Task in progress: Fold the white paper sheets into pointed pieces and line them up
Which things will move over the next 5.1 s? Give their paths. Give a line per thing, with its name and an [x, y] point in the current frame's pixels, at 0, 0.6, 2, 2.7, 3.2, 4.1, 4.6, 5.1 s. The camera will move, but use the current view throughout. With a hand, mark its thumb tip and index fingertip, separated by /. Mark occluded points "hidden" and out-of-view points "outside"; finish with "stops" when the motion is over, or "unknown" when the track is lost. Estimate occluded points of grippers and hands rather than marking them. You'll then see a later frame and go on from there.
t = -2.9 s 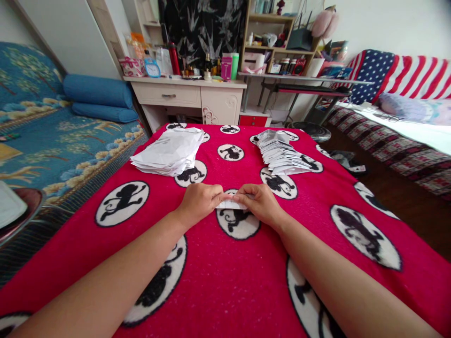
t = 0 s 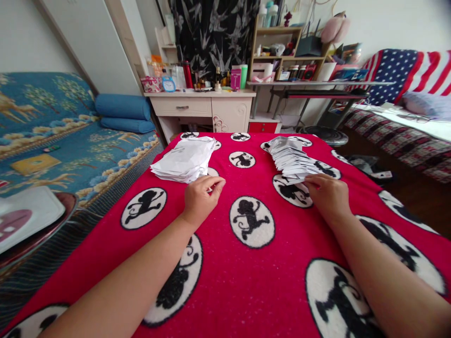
left hand: [222, 183]/[225, 182] [189, 169]/[189, 165] [203, 174]/[205, 171] [278, 181]/[287, 167] [286, 174]/[291, 163] [224, 162]/[229, 155] [191, 169]/[189, 168] [191, 178]/[188, 166]
right hand: [308, 182]/[302, 183] [306, 185]/[304, 186] [312, 180]/[309, 178] [310, 179]/[308, 179] [309, 179]/[305, 179] [296, 181]/[295, 180] [280, 188]/[277, 190] [281, 186]/[279, 187]

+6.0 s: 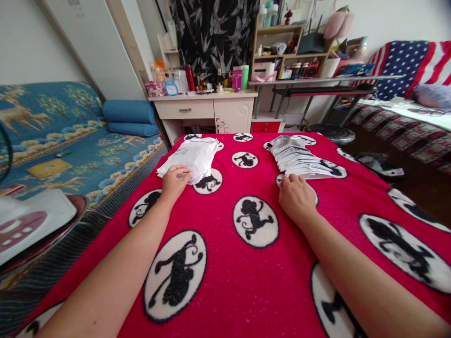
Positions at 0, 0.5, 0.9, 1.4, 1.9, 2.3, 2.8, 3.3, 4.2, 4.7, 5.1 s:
white paper sheet: [191, 158] [208, 162] [233, 191] [231, 195] [231, 194] [230, 195] [241, 191] [241, 194] [237, 198] [235, 192] [240, 187]
left hand: [191, 173]/[191, 171] [216, 186]/[219, 185] [257, 233]/[259, 229] [220, 179]/[223, 181] [212, 174]/[219, 180] [209, 173]/[218, 180] [198, 172]/[208, 173] [233, 208]/[239, 197] [222, 192]/[226, 187] [215, 189]/[225, 187] [217, 177]/[215, 166]
right hand: [283, 185]/[283, 187] [267, 189]/[267, 172] [262, 195]/[248, 184] [248, 231]/[237, 206] [250, 218]/[235, 212] [251, 227]/[228, 205] [259, 189]/[262, 173] [251, 198]/[256, 180] [252, 193]/[252, 188] [244, 209]/[239, 209] [263, 182]/[263, 189]

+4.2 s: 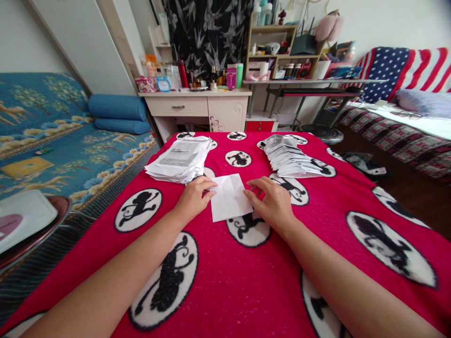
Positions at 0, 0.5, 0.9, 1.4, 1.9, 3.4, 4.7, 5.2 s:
white paper sheet: [230, 197] [227, 191] [232, 187] [231, 198] [232, 200] [231, 203] [233, 203] [234, 201]
left hand: [215, 191]/[219, 187] [208, 188]/[218, 186] [208, 176]/[207, 165] [220, 195]/[215, 176] [227, 205]/[226, 202] [228, 205]/[234, 201] [216, 204]/[221, 204] [217, 213]/[222, 214]
right hand: [244, 192]/[245, 187] [236, 208]/[231, 208] [255, 181]/[255, 188] [247, 194]/[242, 177] [242, 199]/[232, 193] [241, 205]/[237, 202] [258, 194]/[247, 197] [248, 220]/[246, 207]

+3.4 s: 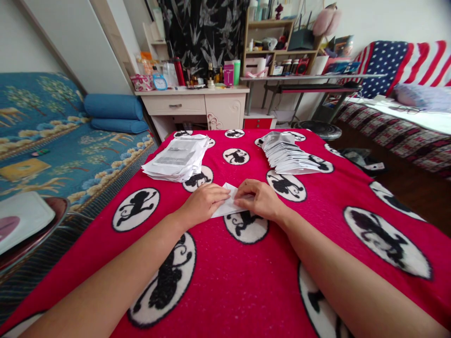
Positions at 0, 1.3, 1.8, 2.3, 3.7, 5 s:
white paper sheet: [229, 201] [231, 201] [232, 198] [230, 189] [231, 206] [227, 178]
left hand: [226, 202]/[232, 199] [214, 202]/[219, 202] [215, 211]/[219, 211] [219, 185]/[219, 184] [225, 205]/[223, 195] [230, 190]/[230, 196]
right hand: [238, 202]/[235, 199] [256, 191]/[245, 194] [246, 217]/[244, 205] [242, 184]/[245, 189] [241, 203]/[243, 196] [231, 197]/[230, 193]

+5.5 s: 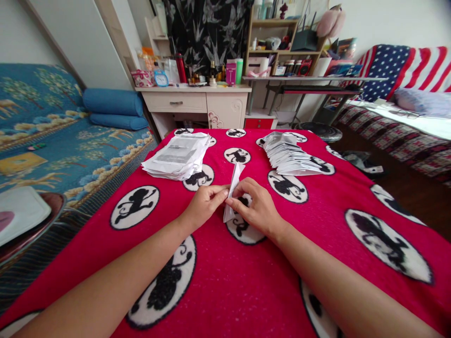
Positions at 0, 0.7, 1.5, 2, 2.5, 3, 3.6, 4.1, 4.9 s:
white paper sheet: [232, 191] [242, 183] [234, 189] [241, 196] [233, 193] [226, 195] [233, 195] [234, 200] [235, 203]
left hand: [230, 192]/[234, 201] [236, 201]/[242, 185] [219, 188]/[225, 174] [237, 216]/[235, 207] [232, 194]/[225, 192] [230, 191]/[220, 178] [235, 204]/[231, 183] [230, 195]/[234, 183] [229, 194]/[233, 193]
right hand: [227, 199]/[236, 200] [241, 195]/[237, 198] [246, 191]/[250, 198] [244, 197]/[245, 200] [240, 182]/[238, 180] [232, 194]/[236, 196] [237, 187]/[241, 195] [236, 187]/[242, 198] [234, 191]/[246, 202]

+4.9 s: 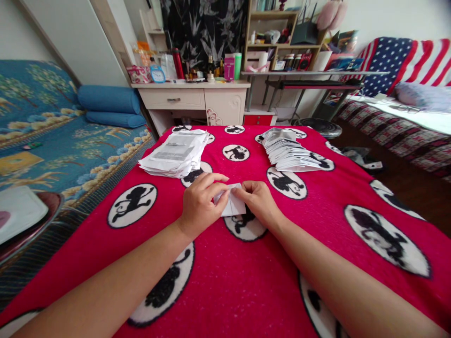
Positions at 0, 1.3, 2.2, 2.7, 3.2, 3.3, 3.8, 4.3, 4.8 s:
white paper sheet: [233, 200] [229, 187] [232, 195] [231, 196] [230, 196] [230, 196] [233, 199] [229, 201] [231, 203]
left hand: [227, 191]/[231, 190] [224, 185]/[223, 172] [223, 188]/[228, 181] [235, 199]/[231, 182] [232, 197]/[230, 181] [232, 194]/[230, 180] [225, 188]/[228, 189] [222, 185]/[223, 188] [229, 192]/[230, 191]
right hand: [232, 188]/[244, 199] [241, 182]/[243, 170] [235, 184]/[237, 189] [233, 186]/[236, 191] [232, 186]/[234, 192] [233, 185]/[235, 192] [233, 183]/[235, 194] [230, 187]/[240, 198] [236, 186]/[240, 197]

